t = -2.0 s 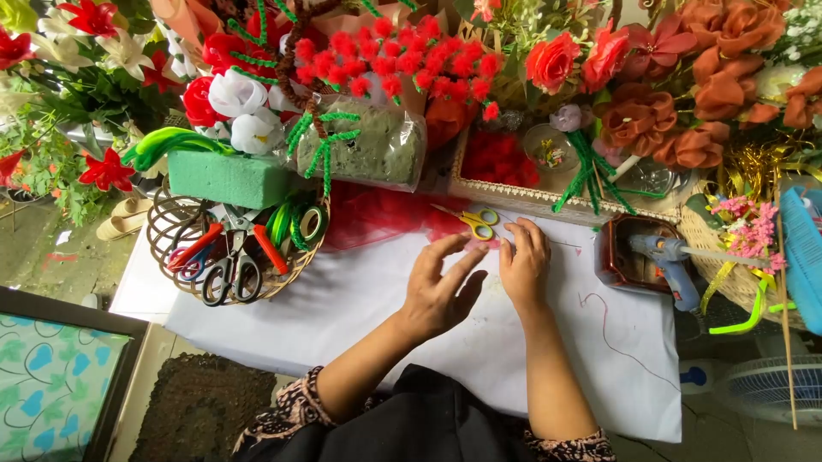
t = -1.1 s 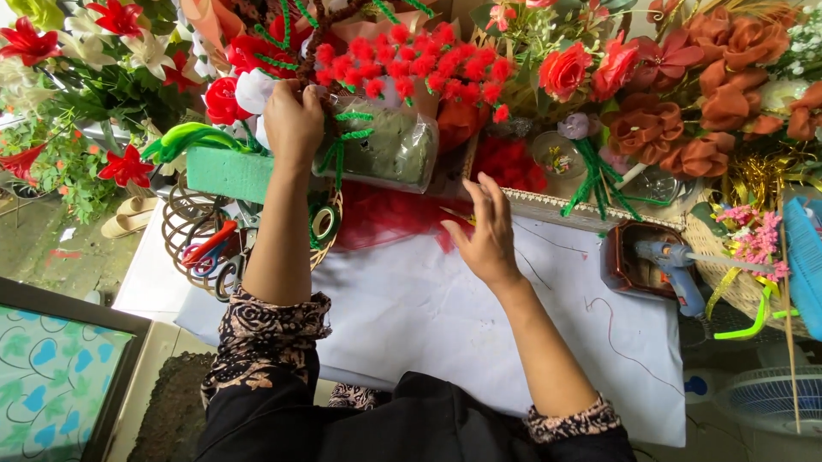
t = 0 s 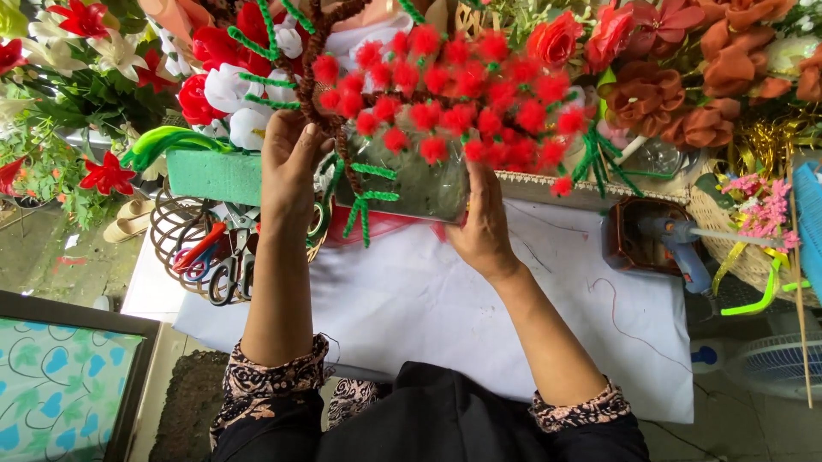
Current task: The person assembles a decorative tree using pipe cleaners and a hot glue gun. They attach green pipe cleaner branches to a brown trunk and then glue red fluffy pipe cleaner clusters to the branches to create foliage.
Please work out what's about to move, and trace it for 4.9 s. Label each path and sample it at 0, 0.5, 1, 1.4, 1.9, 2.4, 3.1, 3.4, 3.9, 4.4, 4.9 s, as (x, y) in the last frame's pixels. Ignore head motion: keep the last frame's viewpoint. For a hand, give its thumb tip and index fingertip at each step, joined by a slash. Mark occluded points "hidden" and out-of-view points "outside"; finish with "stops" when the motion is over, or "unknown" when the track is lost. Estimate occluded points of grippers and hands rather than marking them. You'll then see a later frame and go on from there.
pipe cleaner tree with red pompoms on a wrapped foam base: (401, 118) (465, 199) (477, 193) (471, 192) (469, 217) (473, 220) (466, 197) (466, 198) (467, 195) (469, 199) (471, 203)
left hand: (312, 124)/(307, 115) (392, 208)/(385, 199) (403, 203)/(398, 198) (401, 194)/(398, 188) (405, 216)/(402, 206) (418, 228)/(409, 218) (422, 224)/(411, 222) (425, 223)/(412, 221) (422, 220)/(413, 218) (422, 222)/(417, 218) (424, 228)/(416, 220)
right hand: (435, 204)/(469, 157) (495, 275)/(524, 238) (483, 273)/(529, 229) (474, 255)/(525, 215) (475, 258)/(514, 229) (478, 255)/(507, 223) (487, 260)/(533, 218) (484, 261)/(531, 219) (478, 265)/(532, 225) (486, 262)/(532, 225) (486, 259)/(529, 221)

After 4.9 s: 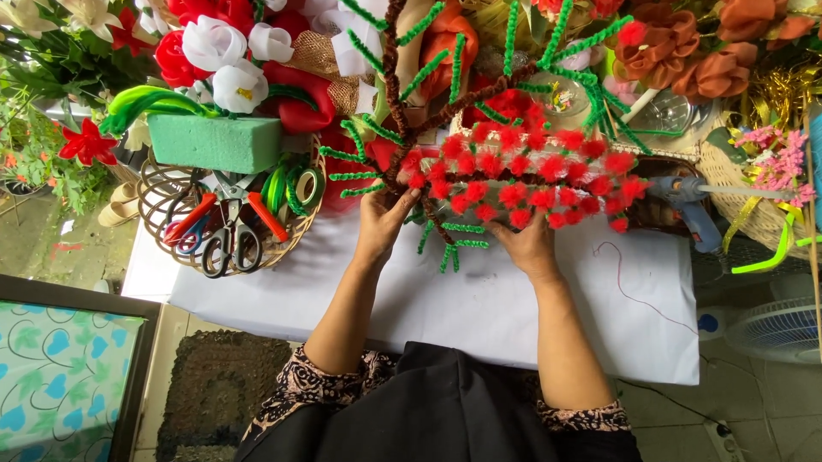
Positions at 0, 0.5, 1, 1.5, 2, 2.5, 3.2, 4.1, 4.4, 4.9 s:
pipe cleaner tree with red pompoms on a wrapped foam base: (470, 167) (468, 164) (466, 160) (437, 161) (426, 161) (457, 159) (475, 141) (476, 145) (477, 148) (474, 152)
left hand: (422, 193)/(414, 186) (420, 195)/(414, 187) (417, 184)/(414, 180) (395, 173)/(391, 169) (382, 177)/(376, 172) (406, 175)/(400, 169) (417, 162)/(412, 157) (425, 168)/(421, 161) (427, 172)/(421, 166) (421, 166)/(412, 156)
right hand: (487, 225)/(531, 184) (485, 229)/(523, 189) (496, 222)/(535, 176) (503, 204)/(530, 177) (516, 198)/(532, 189) (555, 208)/(562, 206) (534, 196)/(539, 175) (526, 194)/(531, 168) (526, 197)/(529, 169) (525, 202)/(530, 175)

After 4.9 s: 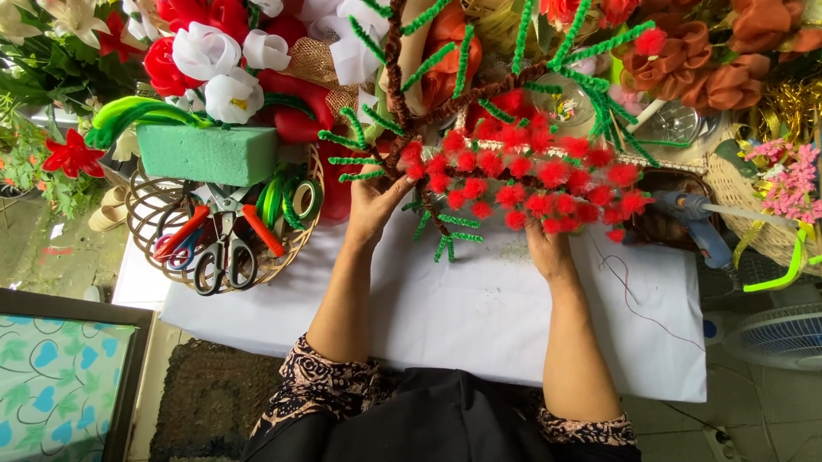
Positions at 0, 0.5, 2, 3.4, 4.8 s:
right hand: (528, 213)/(533, 185) (524, 208)/(528, 177) (528, 204)/(531, 175) (436, 237)/(443, 212) (432, 227)/(430, 211)

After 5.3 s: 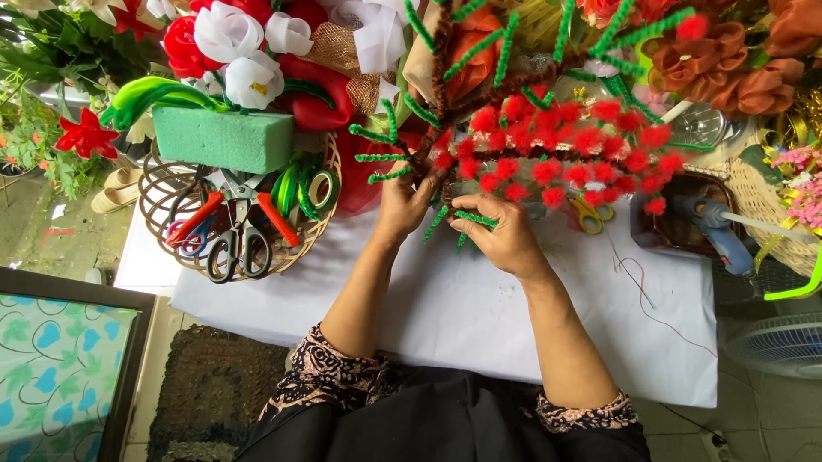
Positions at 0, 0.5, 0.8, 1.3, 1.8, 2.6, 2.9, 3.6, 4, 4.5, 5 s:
right hand: (453, 219)/(451, 205) (455, 231)/(459, 221) (456, 228)/(457, 224) (458, 234)/(457, 224) (476, 241)/(477, 232) (481, 242)/(481, 229) (470, 230)/(471, 230) (475, 233)/(471, 246) (483, 246)/(495, 213) (472, 264)/(477, 225) (460, 226)/(464, 208)

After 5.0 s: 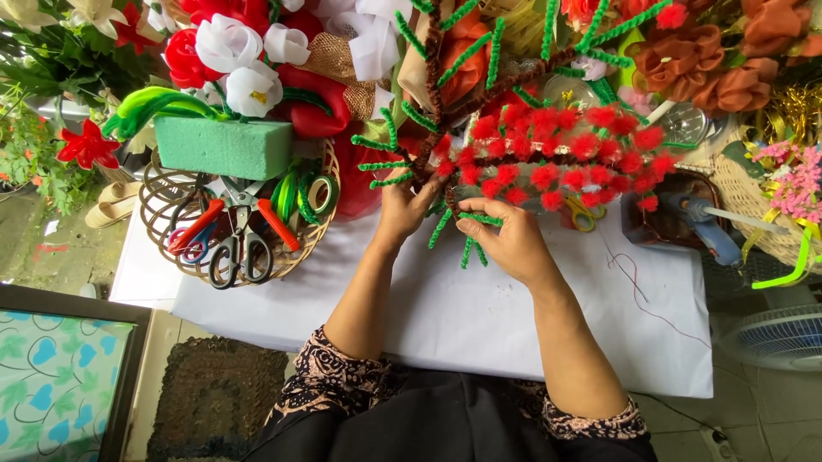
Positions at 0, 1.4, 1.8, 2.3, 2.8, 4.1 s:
needle with red thread: (629, 276) (629, 276) (629, 276) (629, 276) hidden (594, 269)
left hand: (442, 178)/(435, 175) (431, 180)/(436, 175) (426, 170)/(426, 182) (435, 162)/(432, 186) stops
right hand: (458, 224)/(461, 207) (527, 105)/(558, 68) (512, 220)/(512, 207) (572, 222)/(574, 208) (573, 212)/(578, 207) (596, 206)/(606, 201)

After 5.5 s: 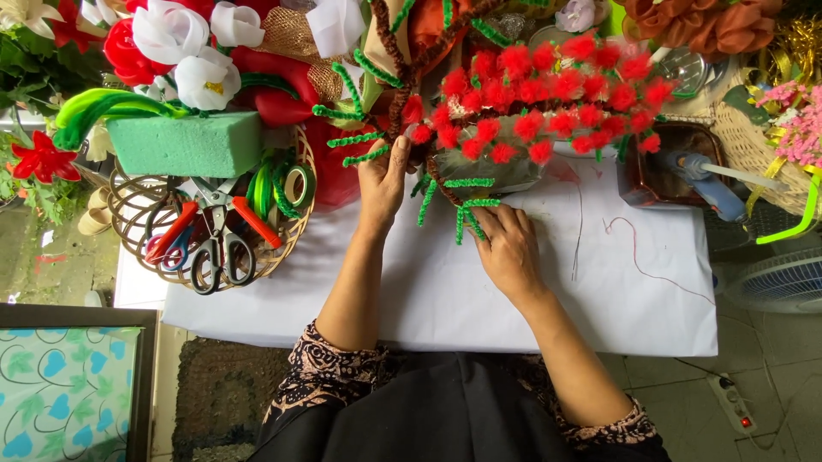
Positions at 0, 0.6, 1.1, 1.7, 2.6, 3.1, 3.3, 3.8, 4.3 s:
needle with red thread: (578, 237) (578, 237) (592, 240) (609, 242) hidden hidden hidden hidden hidden
left hand: (403, 139)/(412, 152) (419, 150)/(410, 150) (414, 159)/(394, 145) (346, 152)/(288, 111) (369, 58)/(340, 14) (400, 84)/(381, 44) (386, 86)/(382, 75) (387, 85)/(381, 63) (377, 66)/(383, 66)
right hand: (471, 229)/(472, 211) (557, 226)/(564, 213) (565, 212)/(569, 197) (599, 202)/(599, 192) (547, 51)/(547, 37) (505, 61)/(513, 35) (509, 58)/(510, 45) (520, 58)/(529, 34) (569, 70)/(572, 53)

